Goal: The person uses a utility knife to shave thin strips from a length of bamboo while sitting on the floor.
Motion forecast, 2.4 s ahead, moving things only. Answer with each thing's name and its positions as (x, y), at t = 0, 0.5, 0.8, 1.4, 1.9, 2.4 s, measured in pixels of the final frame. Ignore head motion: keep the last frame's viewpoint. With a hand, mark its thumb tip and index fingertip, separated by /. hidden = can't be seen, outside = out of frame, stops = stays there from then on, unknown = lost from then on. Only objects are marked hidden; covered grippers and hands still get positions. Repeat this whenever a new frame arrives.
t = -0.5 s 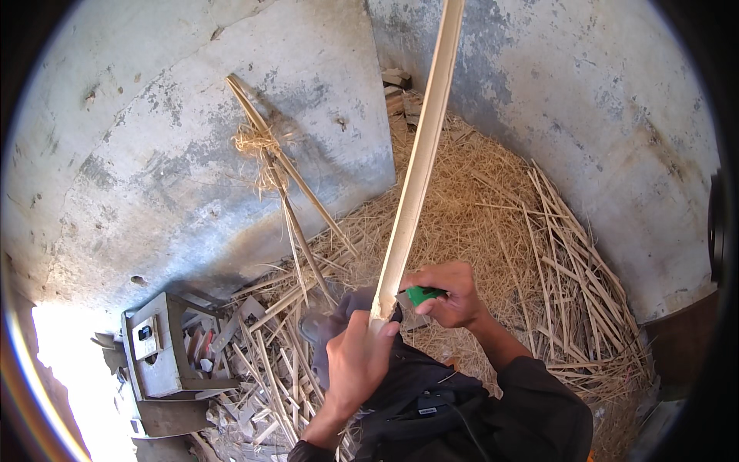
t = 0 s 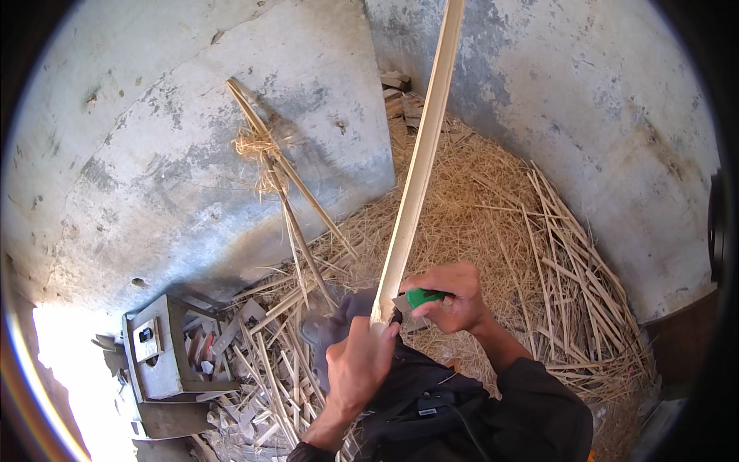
long split bamboo strip: (418, 173) (413, 171) (408, 171) (394, 174) (389, 177) (415, 175)
green utility knife: (419, 297) (418, 291) (415, 294) (408, 295) (406, 273) (459, 194)
left hand: (389, 326)/(371, 334) (390, 326)/(372, 334) (388, 329)/(373, 336) (384, 333)/(368, 344) (379, 338)/(365, 352) (388, 348)/(372, 356)
right hand: (405, 314)/(403, 289) (406, 304)/(409, 279) (403, 307)/(409, 280) (397, 306)/(404, 281) (396, 284)/(402, 261) (461, 197)/(450, 202)

